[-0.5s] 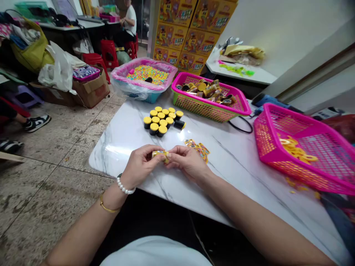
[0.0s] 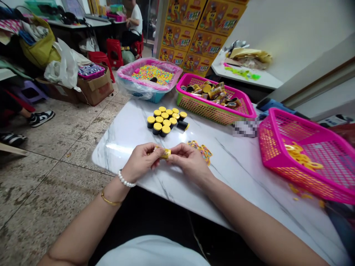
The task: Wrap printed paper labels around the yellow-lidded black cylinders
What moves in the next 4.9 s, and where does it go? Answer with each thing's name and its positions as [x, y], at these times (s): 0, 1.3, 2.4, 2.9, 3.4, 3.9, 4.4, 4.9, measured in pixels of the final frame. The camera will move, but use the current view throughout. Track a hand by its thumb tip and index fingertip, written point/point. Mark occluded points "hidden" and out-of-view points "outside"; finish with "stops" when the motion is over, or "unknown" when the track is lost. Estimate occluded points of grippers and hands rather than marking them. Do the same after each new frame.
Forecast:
yellow-lidded black cylinder: [183, 126] [183, 126] [183, 126] [183, 126] [183, 126] [183, 126] [182, 128] [173, 141]
printed yellow label: hidden [193, 147] [162, 156] [165, 156] [161, 155] [158, 156] [165, 157] [159, 144]
left hand: [167, 149]/[163, 158] [171, 155]/[169, 156] [162, 156]/[156, 162] [155, 154]/[157, 159] [158, 157]/[158, 155] [157, 154]/[155, 156] [165, 152]/[159, 156] [156, 141]/[154, 145]
right hand: [166, 160]/[171, 156] [195, 150]/[197, 150] [161, 152]/[163, 161] [166, 148]/[163, 161] [158, 158]/[161, 163] [156, 159]/[159, 166] [183, 133]/[187, 128] [177, 143]/[176, 137]

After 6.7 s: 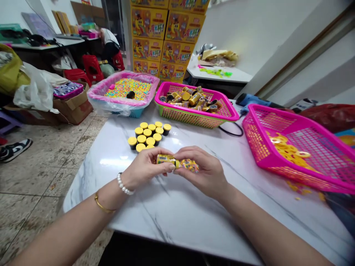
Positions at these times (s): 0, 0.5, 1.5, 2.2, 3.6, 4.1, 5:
yellow-lidded black cylinder: [169, 162] [172, 157] [172, 157] [173, 171] [171, 163] [170, 161] [177, 151]
printed yellow label: [165, 160] [170, 157] [169, 157] [171, 169] [170, 163] [168, 160] [175, 151]
left hand: [180, 166]/[177, 158] [176, 157]/[172, 160] [177, 159]/[169, 157] [175, 155]/[169, 169] [176, 162]/[170, 163] [176, 161]/[169, 157] [173, 154]/[172, 166]
right hand: [175, 167]/[175, 160] [174, 165]/[175, 157] [174, 164]/[176, 156] [181, 171]/[181, 166] [174, 170]/[173, 159] [174, 164]/[174, 156] [181, 152]/[179, 145]

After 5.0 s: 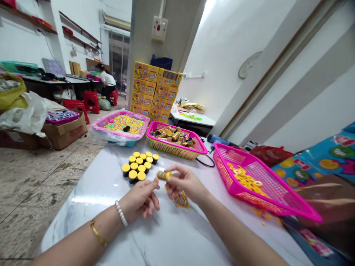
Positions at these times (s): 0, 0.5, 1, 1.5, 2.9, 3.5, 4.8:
yellow-lidded black cylinder: [155, 159] [155, 159] [155, 159] [155, 159] [155, 159] [163, 159] [168, 173]
printed yellow label: hidden [174, 190] [169, 191] [155, 180] [154, 176] [154, 177] [162, 173]
left hand: [161, 178]/[160, 191] [161, 188]/[160, 195] [167, 186]/[160, 196] [155, 175]/[150, 183] [155, 174]/[150, 181] [152, 174]/[150, 176] [153, 171]/[150, 173]
right hand: [167, 176]/[165, 171] [176, 187]/[177, 187] [171, 190]/[173, 194] [157, 176]/[162, 188] [157, 174]/[159, 182] [162, 160]/[162, 155] [166, 181]/[169, 170]

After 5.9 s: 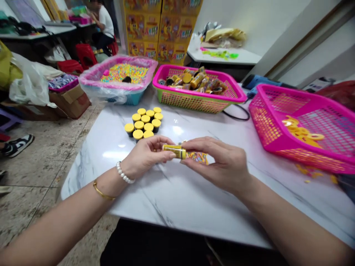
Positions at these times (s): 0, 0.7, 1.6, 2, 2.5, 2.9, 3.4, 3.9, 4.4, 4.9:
yellow-lidded black cylinder: [175, 152] [172, 156] [163, 161] [167, 154] [165, 161] [169, 136] hidden hidden hidden hidden
printed yellow label: [172, 151] [170, 154] [167, 155] [167, 150] [167, 157] [170, 134] hidden hidden hidden hidden
printed yellow label: hidden hidden hidden hidden hidden hidden [188, 149] [170, 143] [174, 136] [170, 138]
left hand: [177, 153]/[174, 145] [176, 141]/[169, 158] [177, 142]/[168, 158] [172, 136]/[169, 152] [174, 139]/[167, 159] [161, 130]/[169, 146] [174, 145]/[168, 154] [174, 142]/[165, 152] [161, 132]/[163, 144] [163, 136]/[165, 141]
right hand: [181, 156]/[181, 149] [180, 151]/[180, 148] [172, 162]/[175, 165] [177, 155]/[180, 144] [171, 166]/[172, 162] [179, 138]/[182, 132] [193, 152]/[192, 151] [174, 148]/[175, 144] [178, 127]/[185, 145] [176, 133]/[180, 149]

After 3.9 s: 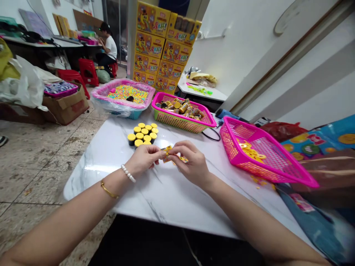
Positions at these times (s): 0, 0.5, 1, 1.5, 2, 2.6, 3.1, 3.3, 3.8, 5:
yellow-lidded black cylinder: [146, 143] hidden hidden hidden [147, 145] [145, 158] [148, 157] [148, 160] [147, 158] [144, 157]
printed yellow label: [168, 151] [171, 147] [168, 148] [153, 152] [123, 161] [131, 155] [135, 160] [135, 160] [139, 159] [142, 156]
left hand: [171, 151]/[163, 158] [163, 142]/[162, 152] [164, 146]/[164, 150] [156, 151]/[153, 155] [120, 160]/[118, 161] [127, 156]/[129, 154] [135, 155]/[133, 159] [134, 155]/[133, 157] [129, 158]/[126, 152] [145, 144]/[144, 157]
right hand: [170, 155]/[171, 153] [175, 140]/[177, 155] [173, 144]/[174, 157] [167, 143]/[160, 150] [148, 150]/[145, 144] [147, 163]/[148, 154] [150, 162]/[155, 155] [151, 165]/[156, 159] [148, 165]/[150, 156] [146, 162]/[145, 155]

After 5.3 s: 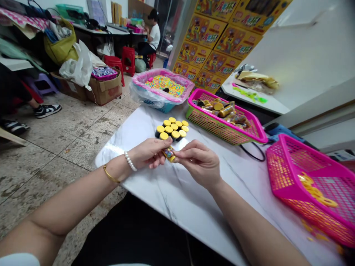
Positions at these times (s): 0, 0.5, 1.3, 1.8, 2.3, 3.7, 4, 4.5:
yellow-lidded black cylinder: [169, 154] [170, 151] [169, 154] [172, 146] [168, 147] [172, 145] [172, 148] [170, 150]
printed yellow label: [168, 153] [167, 150] [168, 152] [170, 145] [167, 147] [170, 144] [170, 148] [168, 148]
left hand: [176, 139]/[171, 156] [176, 140]/[170, 150] [177, 140]/[167, 155] [175, 140]/[169, 146] [177, 142]/[168, 148] [179, 144]/[170, 146] [179, 144]/[166, 147] [175, 137]/[165, 153]
right hand: [173, 159]/[174, 157] [175, 152]/[177, 147] [173, 161]/[176, 157] [170, 152]/[176, 147] [168, 153]/[172, 148] [171, 150]/[173, 148] [167, 155]/[175, 150] [173, 153]/[170, 144]

